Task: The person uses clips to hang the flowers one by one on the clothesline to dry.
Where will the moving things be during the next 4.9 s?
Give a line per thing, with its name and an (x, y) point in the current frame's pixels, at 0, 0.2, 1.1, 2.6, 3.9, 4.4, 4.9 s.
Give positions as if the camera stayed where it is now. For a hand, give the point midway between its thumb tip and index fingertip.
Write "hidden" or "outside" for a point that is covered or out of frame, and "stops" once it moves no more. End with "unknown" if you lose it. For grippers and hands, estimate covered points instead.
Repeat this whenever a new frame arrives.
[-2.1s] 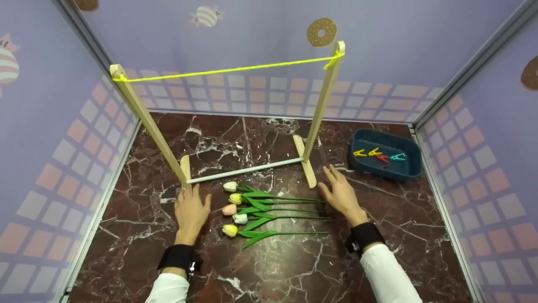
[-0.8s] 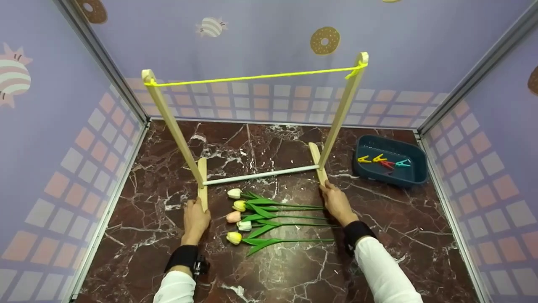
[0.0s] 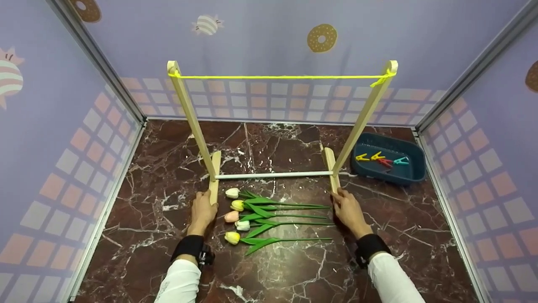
dark blue plastic basket: (388, 159) (388, 159) (388, 159) (387, 161) (387, 178) (386, 184) (386, 185)
right hand: (330, 193) (330, 195) (330, 200) (361, 169) (362, 192) (360, 200) (349, 192)

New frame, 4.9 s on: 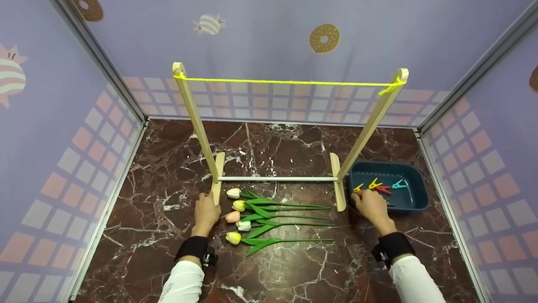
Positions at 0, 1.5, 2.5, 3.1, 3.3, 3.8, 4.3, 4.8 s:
purple clothespin: hidden (385, 203) (381, 195) (371, 182) (365, 181) (349, 182) (338, 182) (334, 181)
left hand: (212, 193) (212, 194) (212, 194) (209, 193) (207, 193) (218, 185) (253, 195) (274, 221)
right hand: (351, 193) (380, 200) (375, 192) (368, 179) (362, 180) (348, 180) (338, 180) (333, 179)

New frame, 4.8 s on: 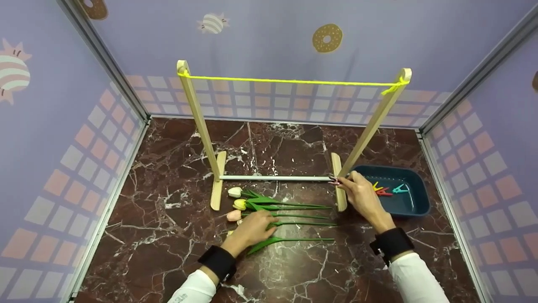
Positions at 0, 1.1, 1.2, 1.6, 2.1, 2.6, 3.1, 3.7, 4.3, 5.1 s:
purple clothespin: (335, 181) (336, 180) (337, 180) (338, 181) (338, 182) (336, 181) (336, 182) (329, 175) (298, 150) (269, 99)
yellow tulip: (270, 241) (270, 241) (270, 240) (270, 234) (267, 210) (253, 177) (232, 145) (226, 131) stops
left hand: (275, 220) (278, 235) (277, 235) (279, 230) (274, 208) (255, 173) (235, 145) (228, 133) stops
right hand: (335, 179) (336, 178) (336, 178) (338, 179) (338, 180) (336, 179) (336, 178) (329, 171) (300, 147) (273, 95)

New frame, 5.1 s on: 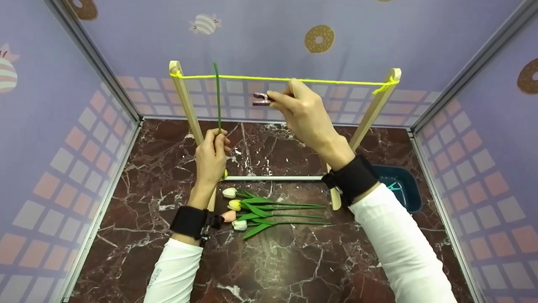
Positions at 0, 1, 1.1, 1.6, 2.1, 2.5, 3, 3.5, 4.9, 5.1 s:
purple clothespin: (262, 99) (225, 77) (224, 79) (222, 88) stops
yellow tulip: (219, 130) (222, 130) (221, 130) (221, 130) (221, 130) (222, 130) (231, 127) stops
left hand: (223, 130) (224, 130) (225, 130) (224, 131) (225, 131) (226, 130) (220, 135) (230, 148) (267, 190) (270, 196)
right hand: (266, 95) (229, 72) (227, 73) (224, 84) (229, 77) (247, 99) (267, 142) (300, 160) (348, 186) (348, 186)

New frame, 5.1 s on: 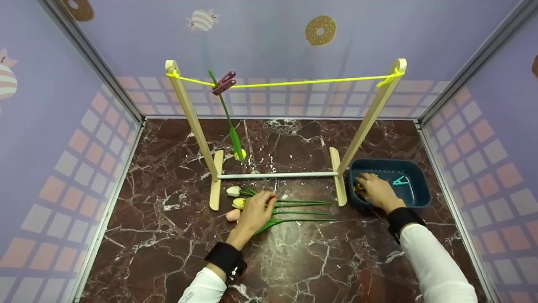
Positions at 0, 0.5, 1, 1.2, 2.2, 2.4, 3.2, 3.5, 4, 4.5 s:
pale bluish-white tulip: (275, 221) (275, 221) (275, 221) (275, 221) (276, 221) (276, 221) (276, 222) (276, 223) (273, 217) (269, 204)
yellow clothespin: (359, 188) (359, 188) (359, 188) (359, 186) (361, 177) (358, 177) (335, 174) (332, 173) (332, 171) (330, 168)
left hand: (274, 194) (279, 202) (279, 206) (279, 208) (279, 215) (279, 215) (278, 215) (279, 216) (278, 212) (274, 200)
right hand: (354, 182) (355, 181) (359, 185) (359, 185) (360, 174) (358, 174) (336, 170) (333, 169) (334, 167) (333, 165)

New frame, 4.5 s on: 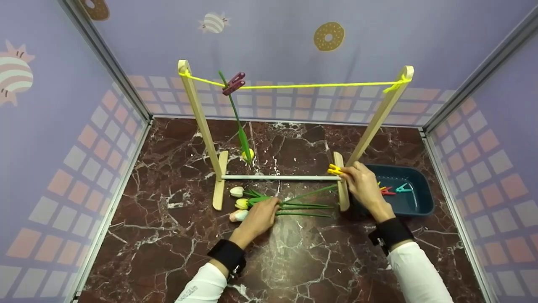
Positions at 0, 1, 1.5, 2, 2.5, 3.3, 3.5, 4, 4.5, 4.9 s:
pale bluish-white tulip: (272, 205) (266, 170) (261, 151) (257, 141) stops
yellow clothespin: (336, 170) (332, 170) (331, 169) (327, 166) (319, 156) (299, 117) (292, 106) (279, 83) (269, 80) (265, 84)
left hand: (277, 201) (269, 164) (262, 149) (258, 140) stops
right hand: (337, 169) (335, 169) (333, 167) (328, 163) (321, 153) (304, 114) (297, 102) (284, 78) (273, 74) (266, 77)

